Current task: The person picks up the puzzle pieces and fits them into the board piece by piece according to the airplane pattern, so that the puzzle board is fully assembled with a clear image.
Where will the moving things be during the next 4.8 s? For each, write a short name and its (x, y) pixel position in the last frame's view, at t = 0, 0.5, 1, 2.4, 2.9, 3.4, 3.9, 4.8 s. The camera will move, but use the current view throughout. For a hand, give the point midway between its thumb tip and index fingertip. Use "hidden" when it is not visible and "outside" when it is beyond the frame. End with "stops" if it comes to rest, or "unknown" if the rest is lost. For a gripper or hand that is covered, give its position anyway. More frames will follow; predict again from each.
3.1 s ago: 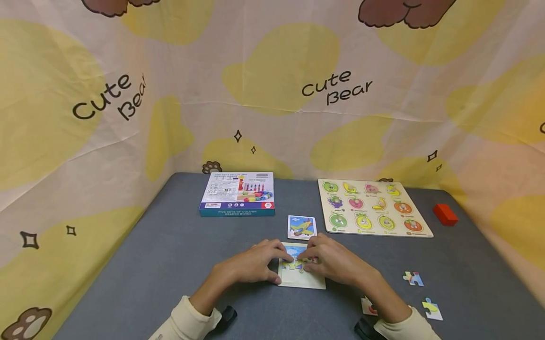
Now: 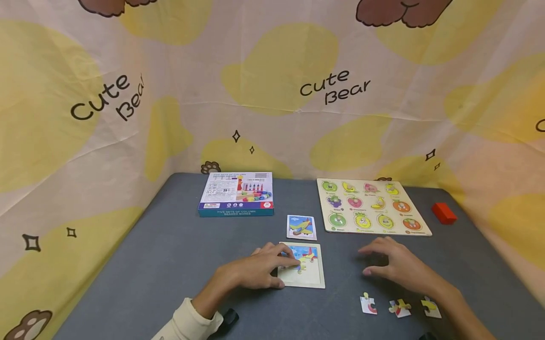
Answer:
blue and yellow puzzle piece: (411, 276) (411, 276) (412, 277) (382, 265) (347, 259) (323, 260) (313, 263) (313, 263)
right hand: (356, 265) (398, 270) (414, 280) (382, 271) (348, 263) (325, 263) (313, 266) (308, 266)

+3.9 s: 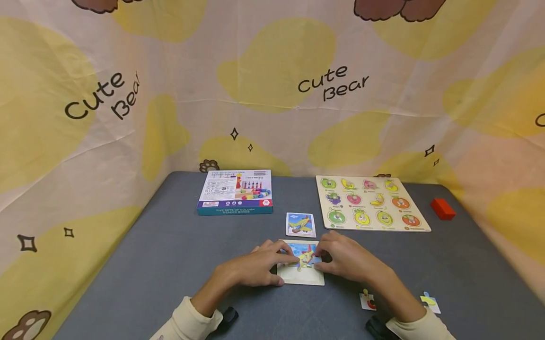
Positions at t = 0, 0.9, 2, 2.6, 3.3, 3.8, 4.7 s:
right hand: (313, 263) (307, 264) (313, 259) (313, 258) (328, 268) (360, 295) (368, 308)

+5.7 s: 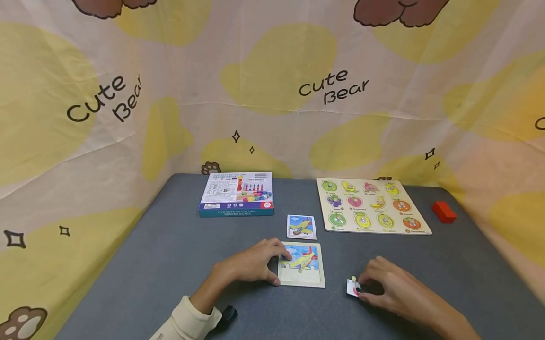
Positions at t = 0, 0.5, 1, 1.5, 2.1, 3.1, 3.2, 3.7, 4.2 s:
white corner puzzle piece with red patch: (353, 287) (324, 271) (298, 271) (289, 272) stops
right hand: (355, 294) (325, 278) (301, 274) (292, 276) (288, 274) (289, 275) (292, 274) (328, 276) (363, 287)

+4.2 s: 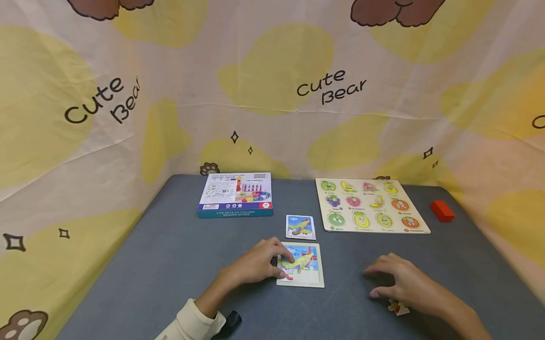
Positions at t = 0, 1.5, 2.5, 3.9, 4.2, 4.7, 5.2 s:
yellow, red and white puzzle piece: (399, 307) (400, 306) (378, 289) (305, 270) (300, 272) stops
right hand: (362, 287) (404, 312) (380, 295) (308, 274) (303, 276) (299, 277) (297, 277)

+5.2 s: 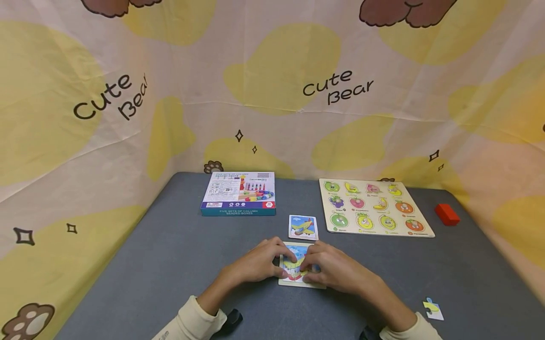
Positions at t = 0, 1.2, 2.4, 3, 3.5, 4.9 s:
right hand: (299, 277) (302, 272) (336, 279) (390, 288) (426, 300) (436, 313)

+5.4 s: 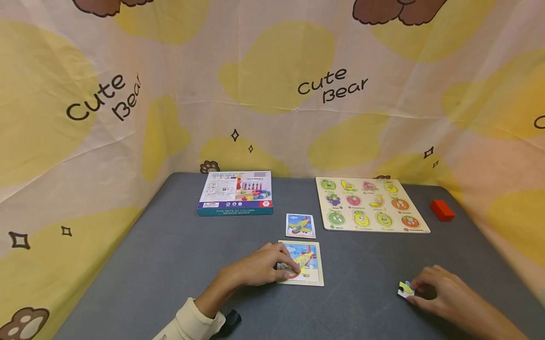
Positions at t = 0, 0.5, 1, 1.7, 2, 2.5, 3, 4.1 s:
yellow and white corner puzzle piece with blue tab: (406, 290) (369, 278) (339, 269) (313, 271) (310, 272) (310, 273) stops
left hand: (292, 276) (292, 275) (291, 275) (292, 276) (292, 275) (293, 275) (292, 276) (302, 285)
right hand: (409, 298) (369, 285) (339, 276) (314, 275) (312, 277) (312, 276) stops

